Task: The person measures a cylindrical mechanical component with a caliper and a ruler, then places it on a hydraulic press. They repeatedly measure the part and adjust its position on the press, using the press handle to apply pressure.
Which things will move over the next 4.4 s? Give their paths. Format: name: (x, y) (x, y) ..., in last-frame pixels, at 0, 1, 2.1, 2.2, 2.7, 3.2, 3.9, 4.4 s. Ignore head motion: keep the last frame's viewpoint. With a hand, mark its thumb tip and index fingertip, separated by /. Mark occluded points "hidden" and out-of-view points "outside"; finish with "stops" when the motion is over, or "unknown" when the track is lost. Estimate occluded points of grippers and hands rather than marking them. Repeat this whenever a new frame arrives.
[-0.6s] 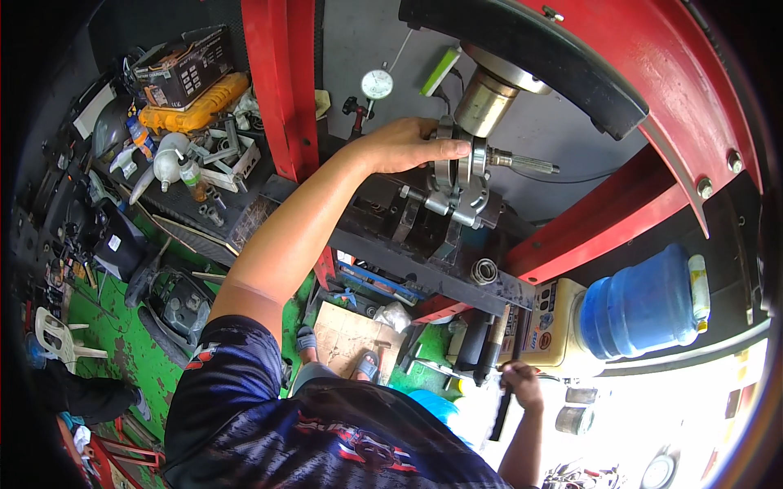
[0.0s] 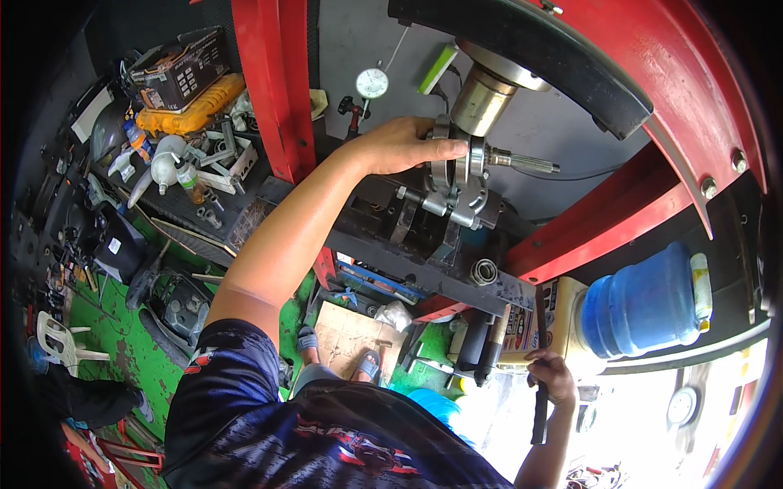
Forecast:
long black press handle: (542, 364) (564, 356) (521, 375) (516, 375) (506, 374) (500, 371) (481, 377) (481, 377)
right hand: (530, 368)/(528, 360) (567, 342)/(557, 339) (513, 367)/(509, 363) (509, 367)/(505, 364) (501, 371)/(496, 368) (496, 371)/(491, 367) (463, 230)/(479, 211) (467, 231)/(488, 222)

